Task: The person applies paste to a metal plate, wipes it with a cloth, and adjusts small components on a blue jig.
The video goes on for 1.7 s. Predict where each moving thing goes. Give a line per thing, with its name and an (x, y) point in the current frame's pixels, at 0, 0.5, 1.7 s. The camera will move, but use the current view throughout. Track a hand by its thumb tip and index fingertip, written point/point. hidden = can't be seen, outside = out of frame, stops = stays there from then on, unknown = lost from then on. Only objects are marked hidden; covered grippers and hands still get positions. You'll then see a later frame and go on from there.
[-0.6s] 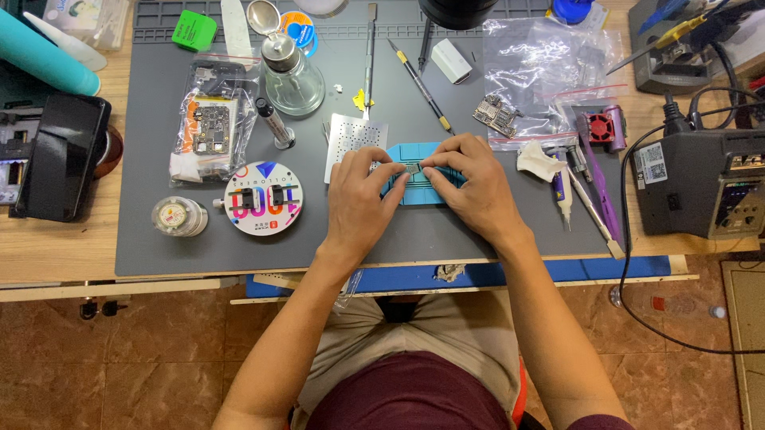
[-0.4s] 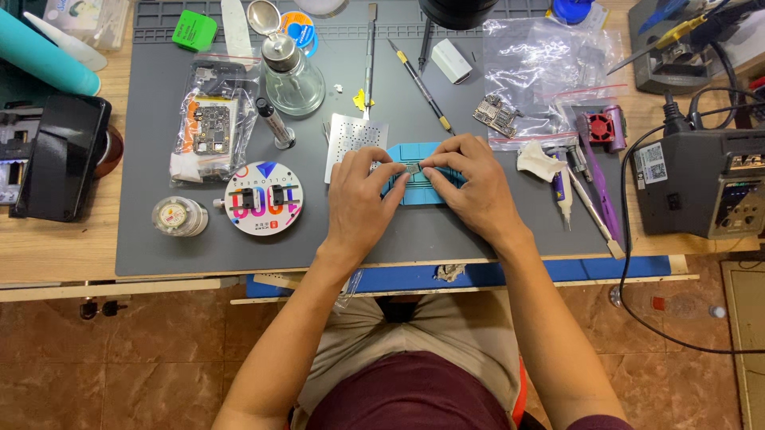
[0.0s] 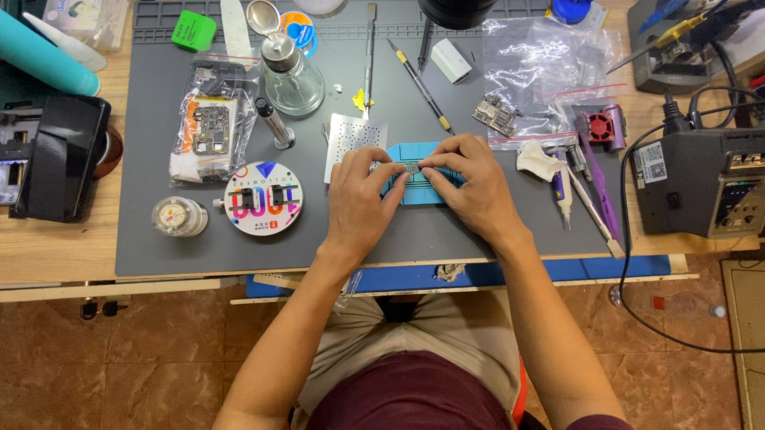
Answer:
right hand: (428, 169)/(424, 166) (429, 168)/(425, 166) (513, 137)/(510, 131)

